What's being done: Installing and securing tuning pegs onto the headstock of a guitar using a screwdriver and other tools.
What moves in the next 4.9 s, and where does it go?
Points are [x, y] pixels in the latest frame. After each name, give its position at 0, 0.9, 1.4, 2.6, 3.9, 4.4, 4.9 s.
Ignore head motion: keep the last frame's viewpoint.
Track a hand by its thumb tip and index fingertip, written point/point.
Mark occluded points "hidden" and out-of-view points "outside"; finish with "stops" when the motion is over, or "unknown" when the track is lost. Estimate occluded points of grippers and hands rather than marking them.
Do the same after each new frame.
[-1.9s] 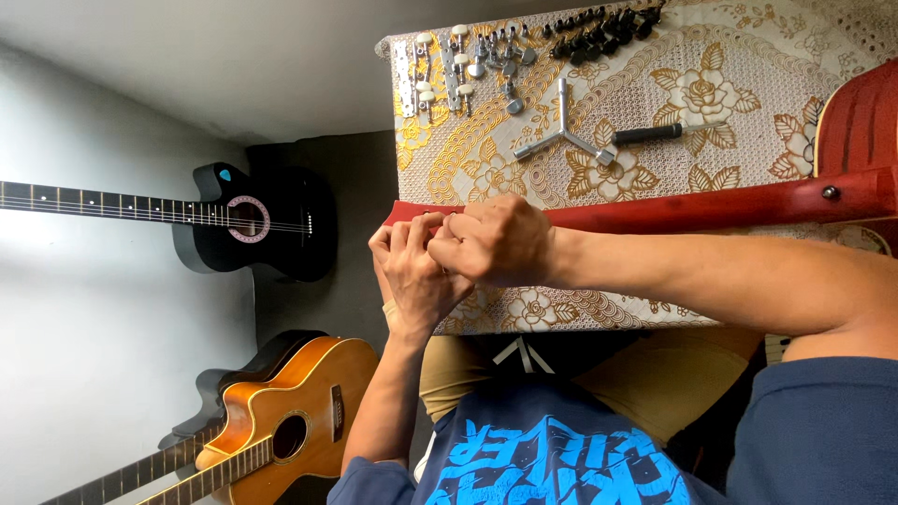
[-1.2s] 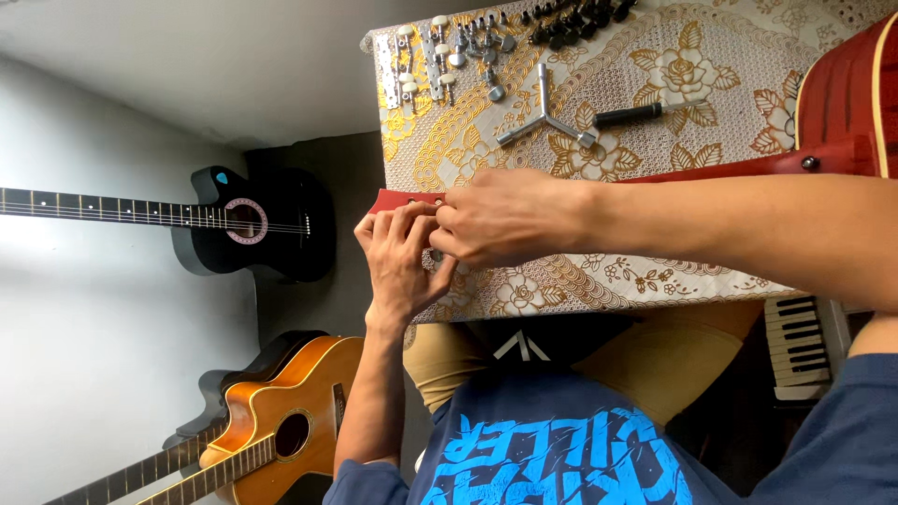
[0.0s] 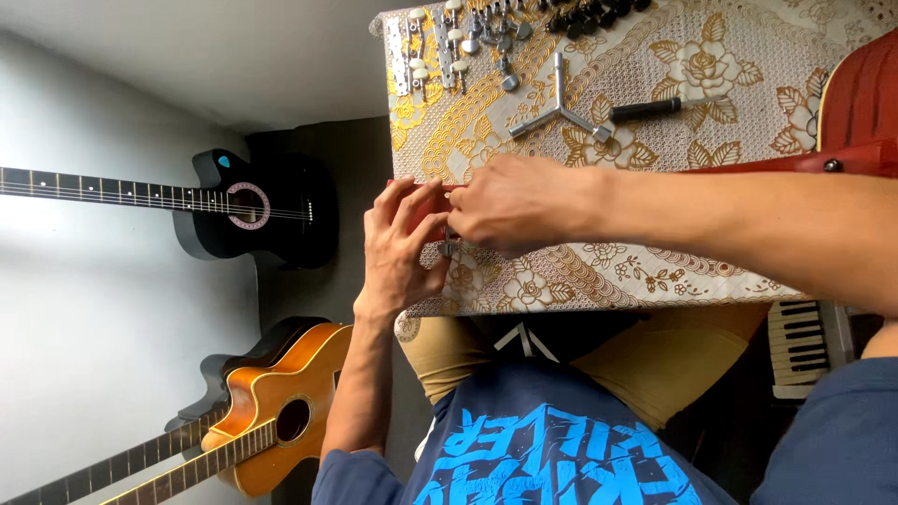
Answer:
left hand: [442, 252]/[448, 220] [432, 246]/[448, 220] [429, 249]/[447, 220] [435, 242]/[450, 215] [467, 253]/[457, 221] [464, 246]/[448, 212] [466, 244]/[453, 221]
right hand: [477, 216]/[482, 214] [472, 232]/[478, 227] [477, 227]/[491, 229] [463, 232]/[478, 230] [612, 244]/[604, 248] [610, 241]/[603, 246] [630, 245]/[613, 243]

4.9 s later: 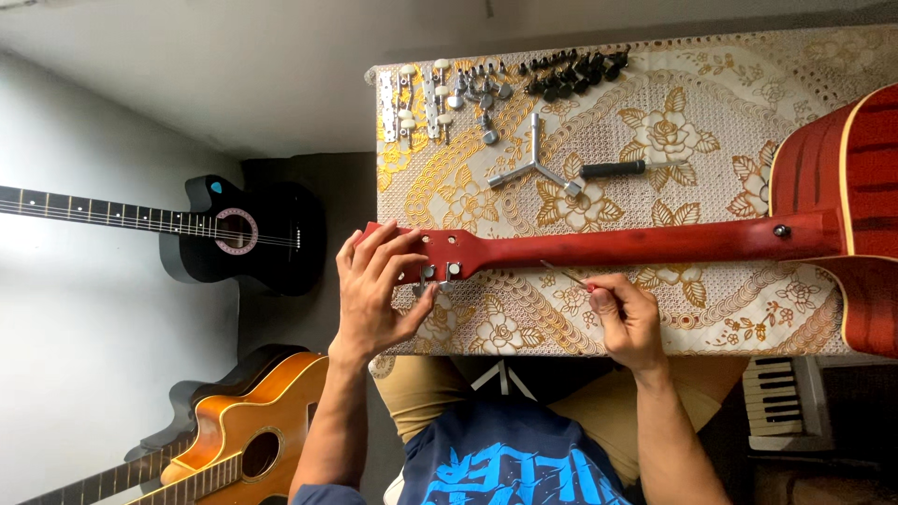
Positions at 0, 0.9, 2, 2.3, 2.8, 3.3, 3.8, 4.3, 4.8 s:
small red-handled screwdriver: [581, 282] [595, 268] [587, 270] [590, 271] [592, 272] [593, 271] [592, 271] [592, 271] [620, 276]
chrome tuning peg: [488, 132] [491, 130] [363, 235] [370, 279] [389, 283] [422, 237] [451, 227] stops
left hand: [439, 284]/[427, 262] [485, 127]/[482, 110] [363, 228]/[354, 217] [391, 291]/[366, 253] [401, 291]/[385, 278] [435, 241]/[435, 230] [452, 238]/[462, 235] [443, 232]/[464, 234] [412, 223]/[419, 209]
right hand: [597, 292]/[582, 288] [613, 282]/[601, 274] [604, 279]/[595, 274] [604, 280]/[597, 275] [606, 280]/[598, 274] [607, 279]/[598, 275] [608, 278]/[598, 274] [608, 280]/[598, 274] [629, 286]/[608, 278]

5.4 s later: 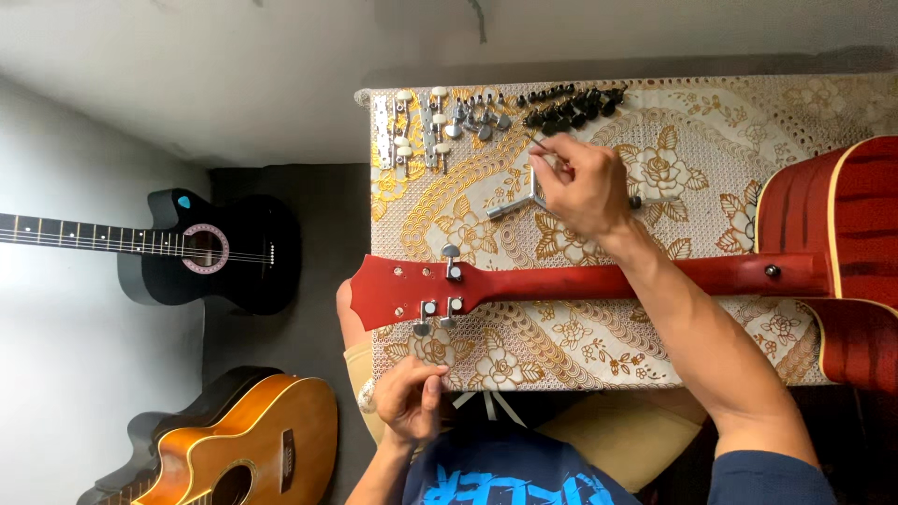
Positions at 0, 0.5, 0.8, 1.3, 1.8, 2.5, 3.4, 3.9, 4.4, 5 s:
small red-handled screwdriver: [553, 156] [486, 109] [491, 109] [523, 185] [488, 300] [545, 280] [485, 106] [479, 110] [518, 267] [528, 353]
chrome tuning peg: [502, 121] [493, 121] [488, 121] [469, 226] [441, 358] [393, 321] stops
tiny metal screw: hidden hidden hidden hidden hidden hidden hidden hidden [474, 295] [490, 371]
left hand: [433, 378]/[446, 371] [441, 376]/[449, 373] [444, 374]/[450, 373] [429, 385]/[440, 384] [435, 372]/[434, 368] [387, 336]/[392, 343] [400, 375]/[420, 388] [403, 380]/[419, 392] [440, 379]/[436, 368] [490, 384]/[486, 377]
right hand: [536, 157]/[533, 155] [483, 113]/[483, 101] [491, 112]/[498, 118] [491, 220]/[488, 225] [453, 332]/[437, 324] [512, 291]/[496, 290] [489, 113]/[489, 109] [488, 113]/[484, 120] [486, 292]/[485, 304] [495, 370]/[490, 371]

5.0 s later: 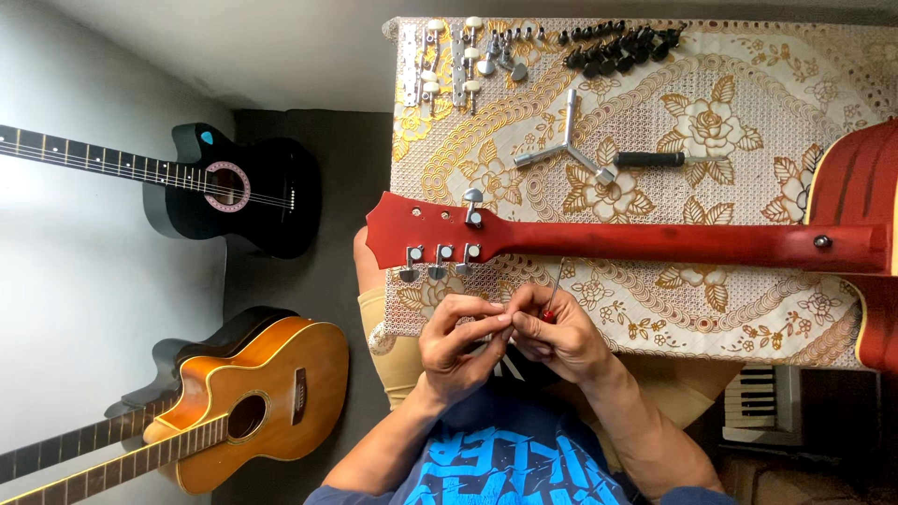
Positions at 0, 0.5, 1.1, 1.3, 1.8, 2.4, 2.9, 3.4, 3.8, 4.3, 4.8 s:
small red-handled screwdriver: [550, 304] [511, 311] [502, 319] [502, 320] [505, 320] [502, 326] hidden hidden hidden hidden hidden
tiny metal screw: [509, 317] [478, 307] [480, 318] [481, 318] [485, 318] [482, 324] [479, 332] [478, 328] [477, 325] hidden hidden
left hand: [510, 327]/[507, 319] [472, 313]/[464, 311] [473, 322]/[472, 319] [474, 321]/[473, 318] [478, 321]/[477, 317] [478, 329]/[470, 300] [477, 336]/[469, 293] [477, 332]/[459, 288] [475, 329]/[460, 286] [406, 289]/[378, 271] [408, 261]/[366, 218]
right hand: [514, 318]/[509, 320] [547, 320]/[516, 311] [548, 326]/[512, 322] [551, 324]/[514, 323] [554, 327]/[517, 323] [551, 335]/[512, 328] [536, 348]/[483, 335] [527, 343]/[476, 322] [524, 340]/[476, 322] [521, 296]/[472, 282] [481, 238]/[463, 241]

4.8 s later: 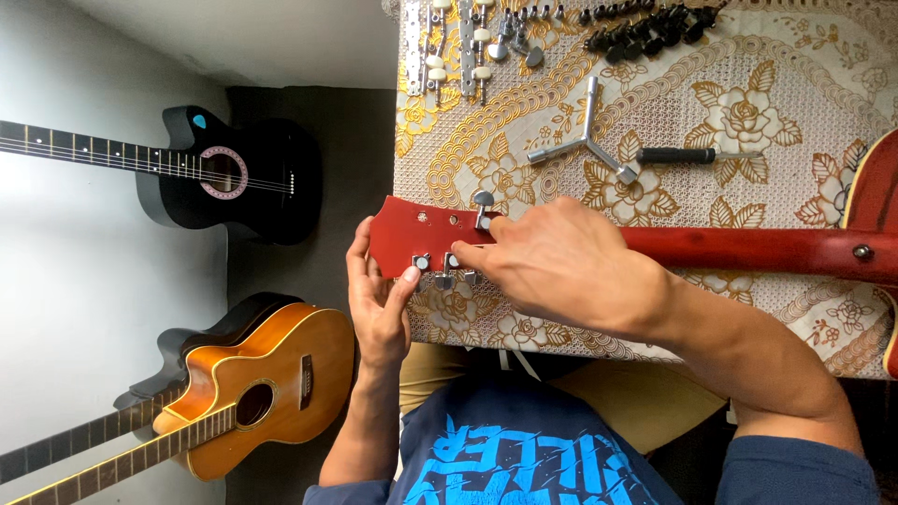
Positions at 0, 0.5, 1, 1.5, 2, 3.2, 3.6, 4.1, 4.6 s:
left hand: [413, 271]/[367, 222] [409, 255]/[390, 225] [419, 256]/[382, 223] [420, 258]/[378, 220] [420, 259]/[375, 219] [436, 257]/[382, 210] [429, 257]/[375, 214] [428, 261]/[381, 231] [430, 264]/[379, 223]
right hand: [492, 251]/[472, 251] [481, 254]/[452, 245] [450, 254]/[470, 265] [453, 248]/[474, 262] [449, 251]/[470, 264] [396, 263]/[389, 261] [433, 252]/[418, 246] [439, 279]/[425, 260] [410, 264]/[424, 234]

